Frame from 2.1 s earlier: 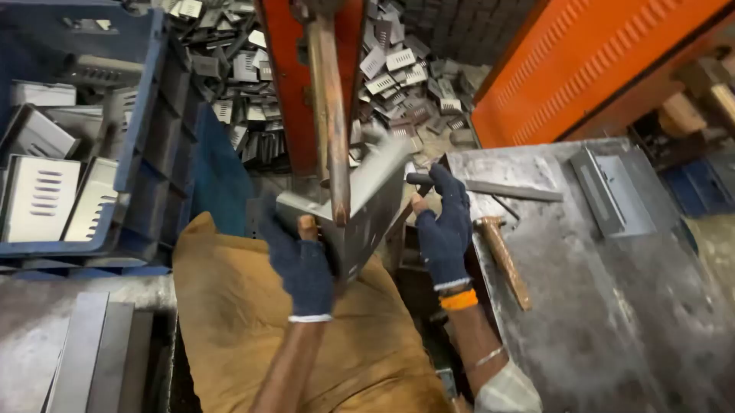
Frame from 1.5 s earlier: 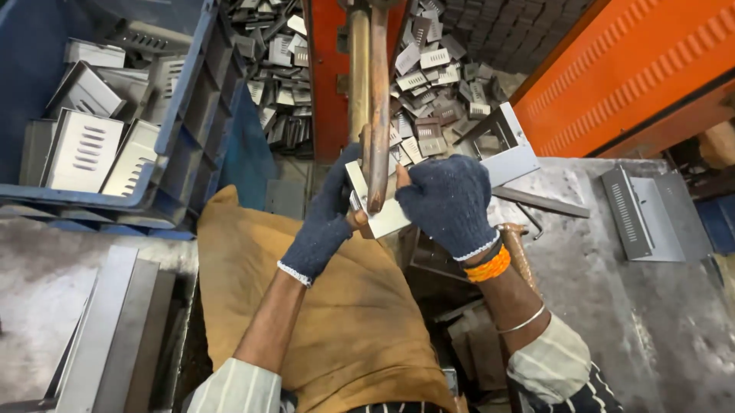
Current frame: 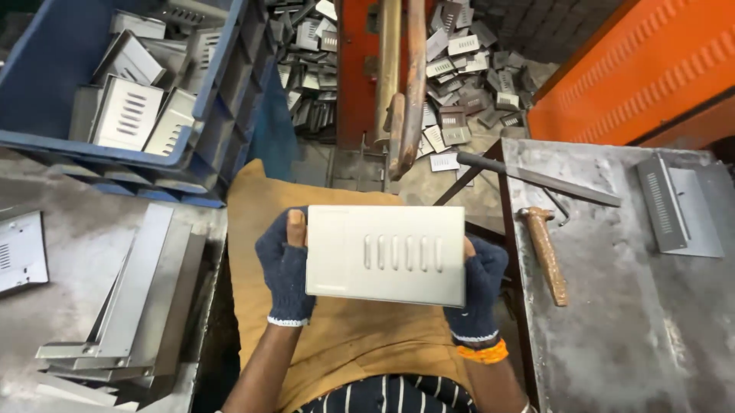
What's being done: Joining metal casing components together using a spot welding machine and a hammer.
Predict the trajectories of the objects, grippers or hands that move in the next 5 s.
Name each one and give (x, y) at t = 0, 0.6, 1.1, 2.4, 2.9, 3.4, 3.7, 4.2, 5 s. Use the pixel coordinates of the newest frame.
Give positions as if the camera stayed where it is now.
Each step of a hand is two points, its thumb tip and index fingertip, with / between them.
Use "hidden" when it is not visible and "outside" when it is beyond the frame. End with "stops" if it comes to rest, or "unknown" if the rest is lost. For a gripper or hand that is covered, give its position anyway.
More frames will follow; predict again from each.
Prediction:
metal casing with louvered end: (386, 255) (346, 115) (335, 71) (469, 198) (706, 242) (600, 230) stops
perforated sheet metal casing body: (136, 287) (136, 287) (136, 287) (136, 287) (136, 287) (136, 287) (151, 262) (56, 255) (281, 148)
left hand: (297, 212)/(319, 222) (388, 138)/(361, 149) (381, 123)/(351, 135) (463, 225)/(435, 238) (565, 266)/(570, 248) (454, 216)/(454, 209) (249, 216)/(205, 182) (111, 290)/(97, 234) (165, 117)/(158, 110)
right hand: (464, 243)/(448, 256) (416, 196)/(438, 141) (396, 169)/(422, 115) (514, 206)/(491, 207) (613, 249)/(638, 256) (545, 227)/(560, 218) (344, 220)/(342, 212) (155, 250)/(115, 210) (310, 206)/(346, 197)

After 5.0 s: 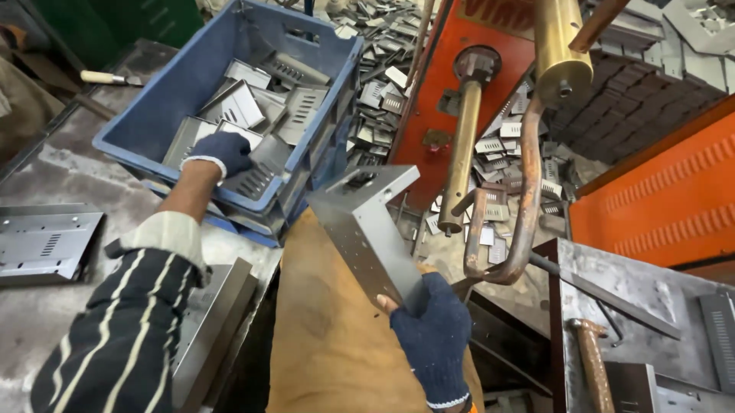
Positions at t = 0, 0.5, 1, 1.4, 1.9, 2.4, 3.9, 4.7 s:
perforated sheet metal casing body: (367, 235) (624, 243) (586, 289) (558, 300) (564, 295) (582, 238) (579, 248) (590, 230)
small louvered metal panel: (260, 170) (278, 198) (386, 266) (429, 287) (439, 284) (448, 217) (489, 306) (498, 308)
left hand: (251, 163)/(245, 155) (224, 186)/(281, 170) (384, 263)/(424, 276) (426, 265)/(444, 273) (479, 327)/(436, 255) (492, 265)/(447, 195) (473, 268)/(484, 252) (466, 272)/(475, 264)
right hand: (382, 299)/(419, 298) (444, 392)/(459, 370) (580, 325)/(554, 295) (518, 339)/(529, 312) (535, 336)/(538, 308) (534, 270)/(528, 250) (577, 268)/(567, 246) (578, 264)/(583, 234)

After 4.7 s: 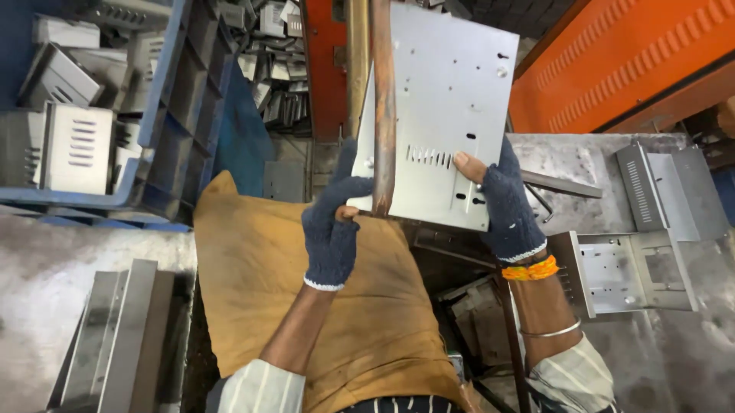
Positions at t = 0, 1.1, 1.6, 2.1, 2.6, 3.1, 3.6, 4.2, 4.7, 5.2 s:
perforated sheet metal casing body: (436, 115) (388, 92) (395, 109) (384, 117) (366, 122) (389, 187) (436, 242) (435, 250) (448, 247) (444, 247)
small louvered metal panel: (413, 223) hidden (404, 208) (372, 212) (342, 216) (350, 228) (424, 299) (435, 277) (447, 269) (442, 264)
wooden-handled hammer: (525, 269) (525, 269) (525, 269) (525, 269) (525, 269) (525, 269) (543, 262) (534, 241) (591, 240) (569, 279)
left hand: (353, 199)/(364, 188) (392, 207)/(363, 170) (352, 211)/(322, 163) (323, 218)/(304, 172) (294, 204)/(287, 172) (321, 203)/(333, 210) (427, 271)/(429, 269) (430, 238)/(433, 246) (444, 231)/(447, 235) (435, 224)/(440, 228)
right hand: (462, 156)/(467, 122) (432, 103)/(415, 83) (438, 123)/(430, 104) (421, 139)/(407, 116) (417, 147)/(419, 119) (413, 227)/(414, 192) (503, 246)/(531, 229) (498, 249)/(516, 227) (537, 248)/(566, 209) (550, 262)/(532, 246)

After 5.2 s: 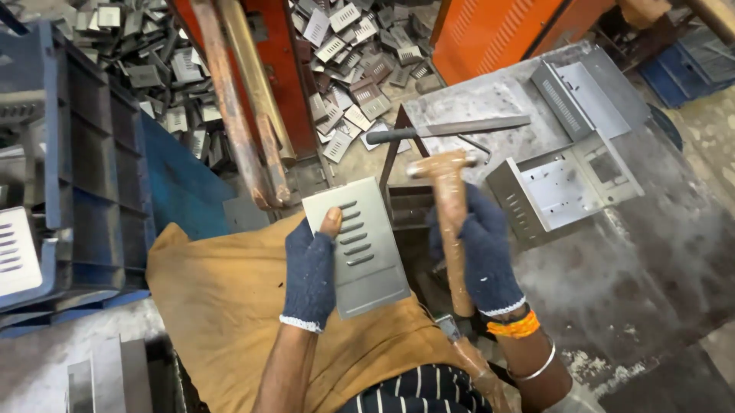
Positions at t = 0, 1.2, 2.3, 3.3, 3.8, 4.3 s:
perforated sheet metal casing body: (354, 229) (320, 281) (318, 149) (275, 289) (124, 209) (137, 189)
small louvered metal panel: (356, 247) (290, 298) (248, 187) (263, 184) (271, 183) (279, 171)
wooden-handled hammer: (451, 224) (456, 184) stops
left hand: (333, 211)/(348, 212) (287, 274)/(280, 264) (264, 216)/(237, 144) (208, 310)/(218, 295) (210, 175)/(191, 189) (215, 164)/(198, 175)
right hand: (445, 212)/(432, 201) (319, 244)/(342, 248) (291, 150)/(328, 169) (347, 233)/(333, 236) (253, 227)/(259, 147) (267, 212)/(269, 146)

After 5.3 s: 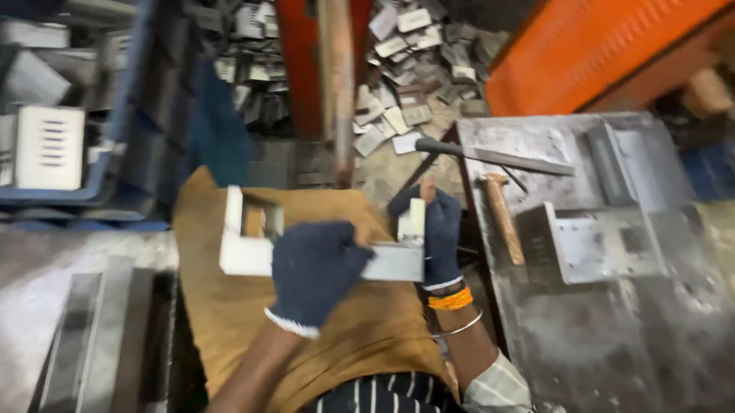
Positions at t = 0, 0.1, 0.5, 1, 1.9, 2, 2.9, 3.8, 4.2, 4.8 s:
perforated sheet metal casing body: (322, 247) (395, 270) (635, 223) (574, 244) stops
perforated sheet metal casing body: (109, 338) (109, 338) (109, 338) (109, 338) outside (12, 265) (221, 176) (400, 147) (400, 155) (396, 139)
small louvered metal panel: (413, 224) (474, 245) hidden hidden hidden hidden hidden (614, 296) stops
small louvered metal panel: (49, 148) (49, 148) (49, 148) (49, 148) (49, 148) (49, 148) outside (297, 210) (321, 201) (309, 177)
left hand: (375, 233)/(358, 249) (432, 271)/(420, 276) (511, 326)/(548, 316) (373, 256)/(386, 243) outside outside outside (272, 197)/(316, 207) (294, 180)/(326, 185) (340, 208)/(294, 157)
right hand: (433, 181)/(400, 197) (476, 194)/(459, 224) (731, 255)/(695, 273) (505, 232)/(519, 246) (73, 334)/(15, 322) (110, 300)/(103, 259) (236, 244)/(282, 239) (395, 182)/(397, 161) (386, 206)/(395, 176) (390, 192)/(394, 164)

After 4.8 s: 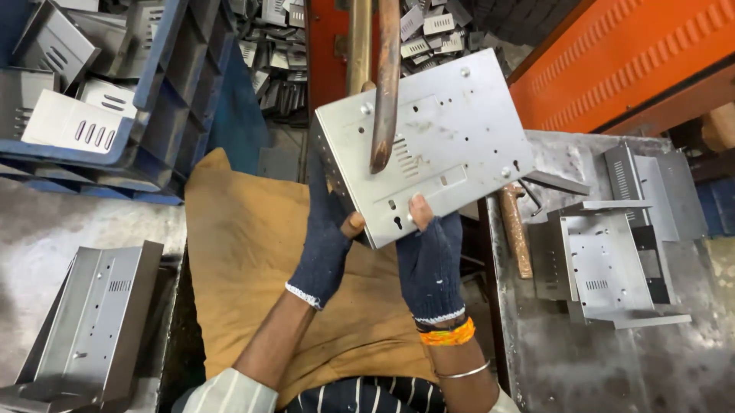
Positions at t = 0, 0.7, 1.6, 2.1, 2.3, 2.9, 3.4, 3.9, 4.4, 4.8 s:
perforated sheet metal casing body: (425, 147) (418, 96) (418, 146) (437, 128) (441, 125) (446, 112) (446, 112) (426, 93) (408, 94) (410, 94)
small louvered metal panel: (335, 178) (325, 117) (375, 225) (398, 214) (397, 213) (402, 212) (410, 203) (419, 193) hidden hidden
left hand: (366, 213)/(320, 155) (353, 152)/(316, 109) (319, 177)/(335, 138) (345, 167)/(364, 156) (348, 168)/(364, 162) (350, 176)/(365, 165) (356, 180)/(367, 170) (375, 195)/(362, 150) (373, 201)/(359, 162) (353, 196)/(335, 146)
right hand: (420, 202)/(423, 172) (410, 148)/(405, 129) (464, 181)/(447, 153) (466, 155)/(463, 134) (466, 159)/(467, 136) (469, 155)/(476, 128) (472, 155)/(479, 120) (472, 114)/(462, 83) (453, 110)/(440, 90) (449, 106)/(437, 78)

